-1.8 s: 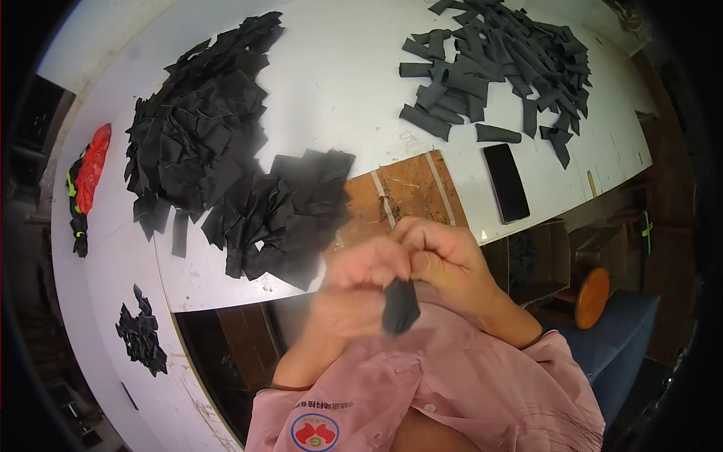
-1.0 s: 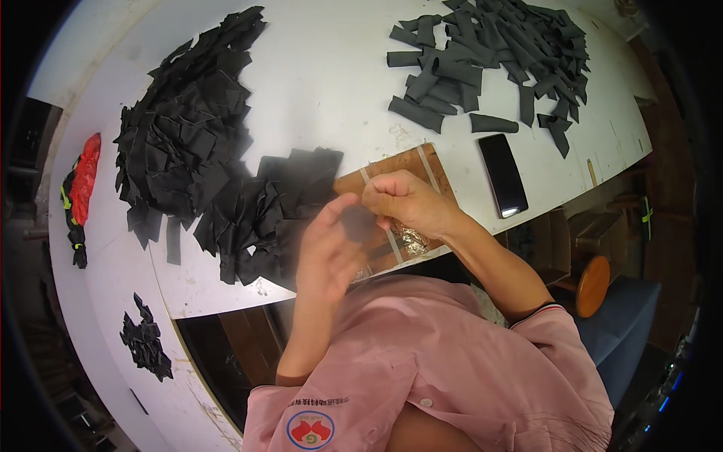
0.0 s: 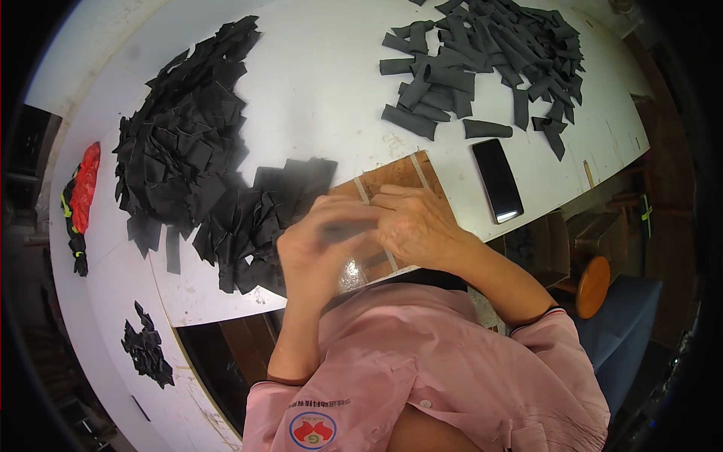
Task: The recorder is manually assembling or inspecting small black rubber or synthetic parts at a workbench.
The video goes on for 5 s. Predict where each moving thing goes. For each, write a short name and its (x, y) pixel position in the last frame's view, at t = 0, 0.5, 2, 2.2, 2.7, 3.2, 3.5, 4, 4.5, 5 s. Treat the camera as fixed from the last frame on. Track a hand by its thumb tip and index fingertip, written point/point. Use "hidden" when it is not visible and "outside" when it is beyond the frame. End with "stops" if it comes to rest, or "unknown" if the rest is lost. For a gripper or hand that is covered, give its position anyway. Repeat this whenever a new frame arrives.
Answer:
black fabric sleeve: (345, 231) (363, 226) (448, 52) hidden hidden hidden hidden hidden hidden hidden
black fabric sleeve: hidden hidden hidden (269, 187) (268, 244) (337, 299) (363, 293) (365, 262) (361, 256) (358, 257)
left hand: (366, 241)/(363, 220) (376, 234)/(374, 213) (261, 173)/(249, 165) (259, 179)/(250, 172) (240, 233)/(237, 220) (292, 285)/(313, 253) (325, 282)/(342, 273) (335, 283)/(336, 274) (352, 274)/(350, 269) (351, 272)/(351, 265)
right hand: (360, 240)/(370, 220) (362, 236)/(369, 225) (391, 118)/(371, 171) (404, 151)/(395, 180) (344, 286)/(335, 274) (360, 300)/(353, 286) (360, 296)/(346, 288) (391, 262)/(384, 257) (366, 289)/(371, 273) (365, 276)/(367, 268)

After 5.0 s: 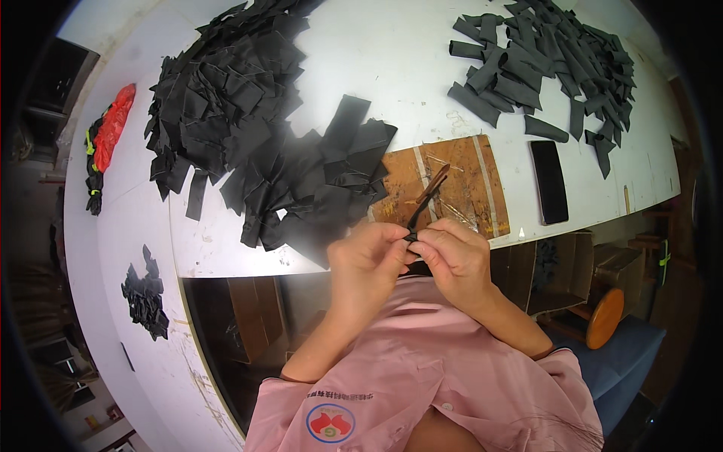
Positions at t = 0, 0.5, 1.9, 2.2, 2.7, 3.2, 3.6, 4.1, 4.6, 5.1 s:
black fabric sleeve: (413, 226) (414, 237) (402, 235) (412, 188) (391, 193) (420, 192) (401, 191) (428, 187) (412, 195) (392, 197)
left hand: (402, 241)/(404, 233) (409, 251)/(410, 227) (405, 228)/(431, 128) (391, 166)/(418, 148) (400, 187)/(395, 150) (424, 194)/(423, 172) (424, 197)/(421, 180) (453, 183)/(447, 171) (406, 180)/(414, 167) (368, 140)/(375, 129)
right hand: (417, 248)/(422, 239) (426, 240)/(425, 238) (440, 165)/(444, 184) (440, 159)/(440, 180) (422, 164)/(430, 184) (430, 166)/(429, 176) (427, 205)/(438, 190) (426, 199)/(429, 189) (424, 200)/(438, 192) (420, 214)/(432, 198)

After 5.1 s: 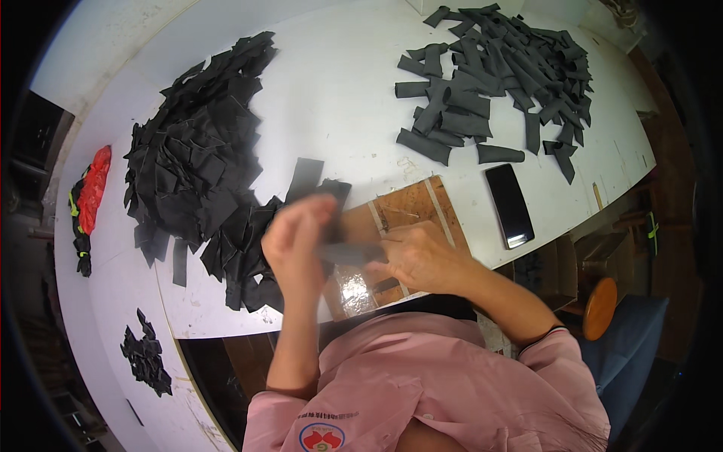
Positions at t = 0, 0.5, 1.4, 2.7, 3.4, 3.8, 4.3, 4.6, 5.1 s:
black fabric sleeve: (350, 254) (367, 193) (394, 95) stops
black fabric sleeve: (304, 182) (293, 177) (373, 267) (363, 282) (371, 283) (365, 280) (347, 261) (359, 283) (382, 302)
left hand: (312, 216)/(319, 203) (281, 171)/(275, 173) (366, 286)/(374, 279) (361, 293)/(362, 293) (365, 289)/(367, 287) (366, 288)/(365, 288) (352, 282)/(344, 270) (348, 285)/(345, 273) (381, 324)/(377, 285)
right hand: (373, 272)/(383, 255) (416, 219)/(418, 224) (379, 284)/(385, 281) (376, 310)/(384, 299) (376, 288)/(375, 269) (375, 295)/(375, 279) (377, 281)/(378, 275) (375, 287)/(369, 292) (386, 283)/(386, 292)

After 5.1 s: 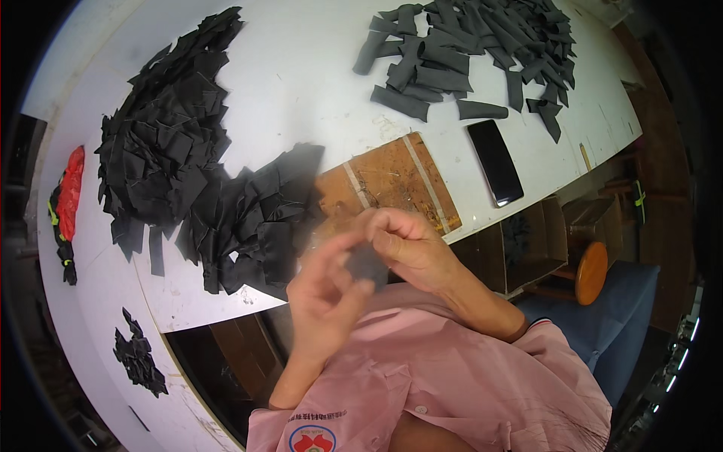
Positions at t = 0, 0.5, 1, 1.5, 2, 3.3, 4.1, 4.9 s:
black fabric sleeve: (366, 267) (310, 255) (310, 234) (345, 207) (367, 210) (377, 55) hidden hidden
black fabric sleeve: hidden hidden hidden hidden hidden hidden (247, 134) (283, 184)
left hand: (367, 291)/(359, 247) (253, 240)/(292, 185) (298, 230)/(321, 176) (330, 221)/(325, 200) (372, 218)/(364, 204) (265, 158)/(259, 146) (225, 141)/(222, 134) (255, 183)/(257, 182)
right hand: (369, 244)/(370, 254) (329, 191)/(352, 209) (339, 194)/(354, 210) (353, 195)/(367, 198) (356, 227)/(366, 210) (363, 121)/(368, 152) (368, 242)/(372, 243) (341, 257)/(351, 247)

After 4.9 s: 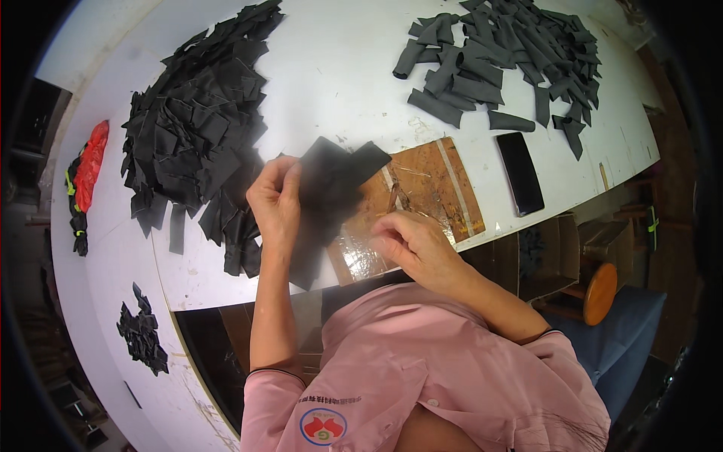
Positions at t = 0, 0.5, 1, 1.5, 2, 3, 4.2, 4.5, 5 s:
black fabric sleeve: (322, 172) (290, 169) (390, 234) (393, 240) (399, 237) (394, 228) (383, 224) (385, 227) (376, 207)
left hand: (294, 168)/(296, 168) (263, 166)/(263, 163) (367, 230)/(363, 225) (374, 245)/(374, 240) (387, 250)/(382, 246) (389, 250)/(388, 244) (378, 246)/(374, 242) (381, 248)/(376, 245) (373, 250)/(364, 234)
right hand: (375, 246)/(384, 237) (371, 251)/(377, 246) (374, 245)/(382, 238) (410, 237)/(409, 232) (417, 237)/(418, 230) (401, 250)/(400, 235) (405, 246)/(403, 234) (396, 251)/(397, 235) (387, 239)/(388, 232)

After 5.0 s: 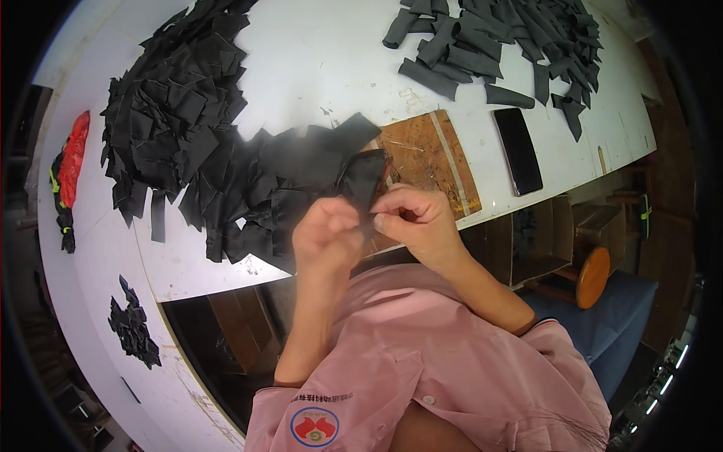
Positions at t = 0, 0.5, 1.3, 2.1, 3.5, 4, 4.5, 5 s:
black fabric sleeve: (364, 184) (347, 184) (370, 227) (369, 174) (356, 176) (390, 179) (364, 184) hidden
left hand: (361, 233)/(351, 215) (342, 231)/(331, 207) (358, 230)/(345, 215) (329, 180)/(358, 112) (360, 184)/(355, 164) (378, 174)/(382, 155) (319, 177)/(336, 163) (205, 158)/(195, 146)
right hand: (377, 220)/(378, 212) (367, 215)/(372, 226) (380, 232)/(394, 228) (387, 131)/(385, 152) (377, 195)/(393, 180) (376, 199)/(398, 185) (371, 202)/(396, 194) (466, 98)/(436, 122)

